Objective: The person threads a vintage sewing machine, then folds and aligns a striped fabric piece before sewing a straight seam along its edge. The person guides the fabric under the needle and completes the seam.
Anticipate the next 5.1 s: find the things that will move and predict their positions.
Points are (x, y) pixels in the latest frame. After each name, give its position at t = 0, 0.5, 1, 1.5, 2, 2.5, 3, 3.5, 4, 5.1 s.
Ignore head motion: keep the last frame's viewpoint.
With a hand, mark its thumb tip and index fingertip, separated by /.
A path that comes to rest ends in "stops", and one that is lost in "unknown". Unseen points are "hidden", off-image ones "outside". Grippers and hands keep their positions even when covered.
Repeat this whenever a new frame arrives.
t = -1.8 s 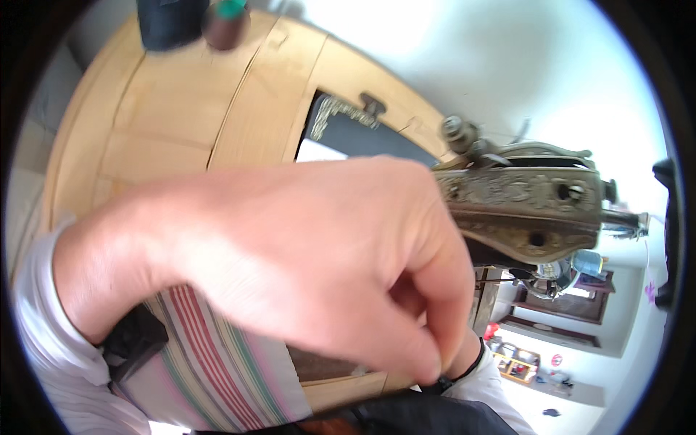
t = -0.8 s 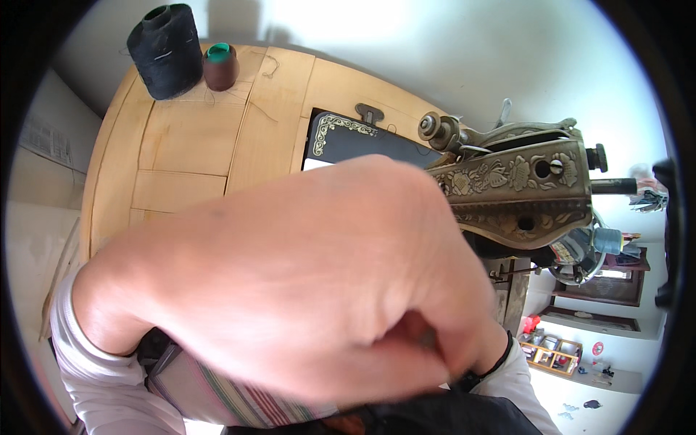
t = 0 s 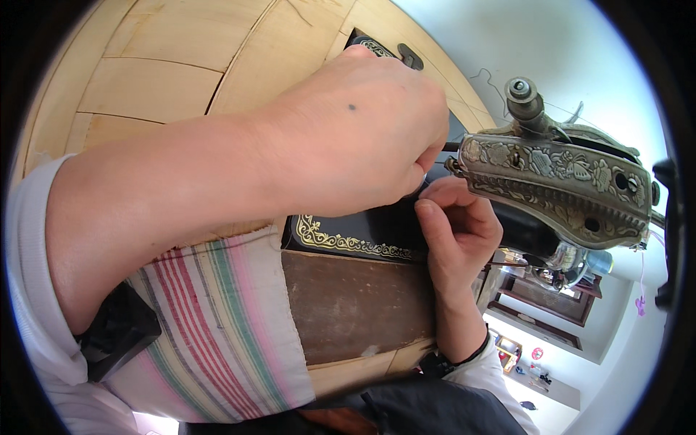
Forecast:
thin sewing thread: (424, 183) (424, 182) (474, 93) (473, 78) (470, 83) (477, 85) (485, 86) (492, 87) hidden hidden
left hand: (397, 158)/(398, 153) (402, 164)/(401, 156) (362, 134)/(359, 128) (372, 136)/(369, 130) (380, 132)/(380, 126) (384, 133)/(384, 132) (406, 128)/(412, 127) (416, 124)/(419, 124) (422, 134)/(428, 133) (415, 127)/(432, 124)
right hand: (416, 207)/(430, 205) (420, 192)/(420, 181) (375, 291)/(399, 267) (358, 310)/(388, 280) (362, 307)/(390, 282) (499, 321)/(498, 298) (596, 252)/(590, 239) (592, 264)/(587, 251) (589, 268)/(584, 253) (578, 310)/(564, 294)

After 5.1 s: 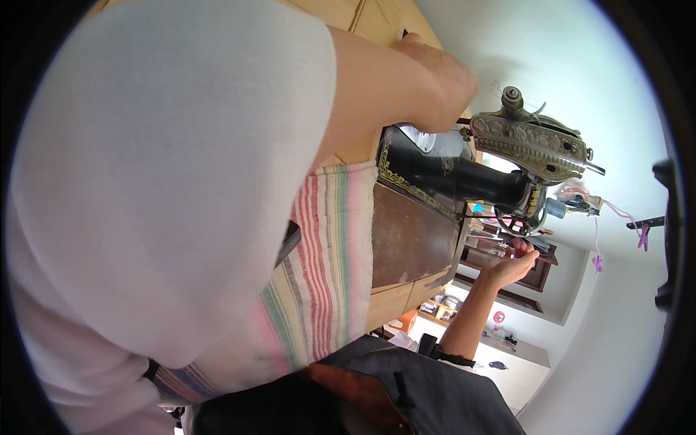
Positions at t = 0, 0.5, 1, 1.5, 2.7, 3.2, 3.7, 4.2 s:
left hand: (426, 106)/(434, 105) (424, 105)/(430, 103) (422, 107)/(423, 104) (424, 111)/(422, 106) (421, 118)/(418, 107) (425, 118)/(418, 103) (421, 116)/(414, 104) (426, 115)/(420, 105)
right hand: (541, 254)/(527, 243) (478, 165)/(466, 171) (439, 164)/(443, 187) unknown

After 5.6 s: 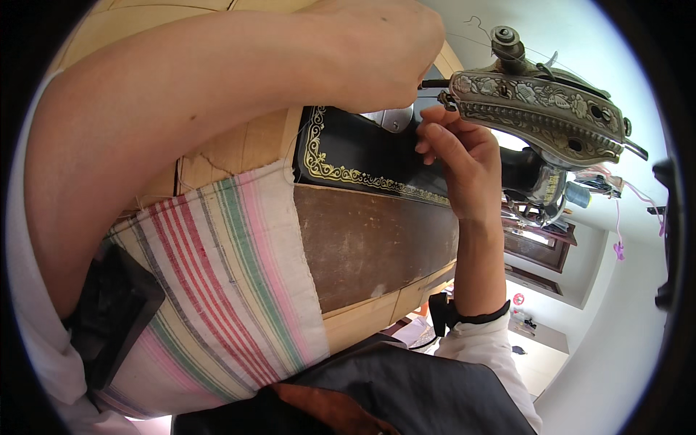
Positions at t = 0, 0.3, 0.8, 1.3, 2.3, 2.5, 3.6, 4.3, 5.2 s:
striped fabric piece: (190, 299) (190, 299) (190, 299) (190, 299) (190, 299) (190, 299) (190, 299) (190, 299) (158, 341)
thin sewing thread: hidden (417, 100) (417, 99) (417, 95) (412, 98) (407, 106) (444, 198) (432, 203) (442, 271)
left hand: (397, 88)/(391, 80) (399, 92)/(387, 88) (406, 89)/(393, 86) (406, 91)/(390, 92) (409, 68)/(385, 44) (378, 68)/(355, 48) (405, 214)/(401, 197) (400, 235)/(399, 222) (176, 208)/(141, 146)
right hand: (426, 126)/(419, 115) (415, 110)/(413, 94) (417, 105)/(412, 93) (416, 97)/(411, 92) (413, 105)/(409, 106) (411, 110)/(406, 109) (603, 178)/(605, 157) (606, 184)/(600, 167) (477, 263)/(498, 260)

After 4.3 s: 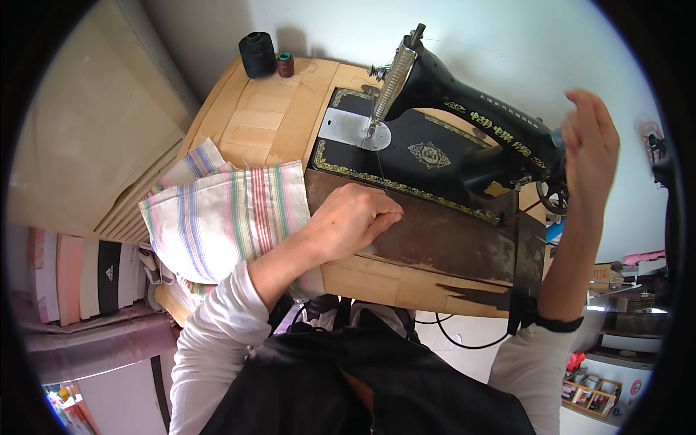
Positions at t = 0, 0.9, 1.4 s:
striped fabric piece: (226, 220) (237, 237) (204, 284)
thin sewing thread: (382, 174) (372, 198) hidden
left hand: (395, 218)/(397, 212) (271, 184)/(263, 162) (195, 259)/(198, 245)
right hand: (579, 97)/(564, 89) (415, 201)/(412, 183) (257, 196)/(265, 173)

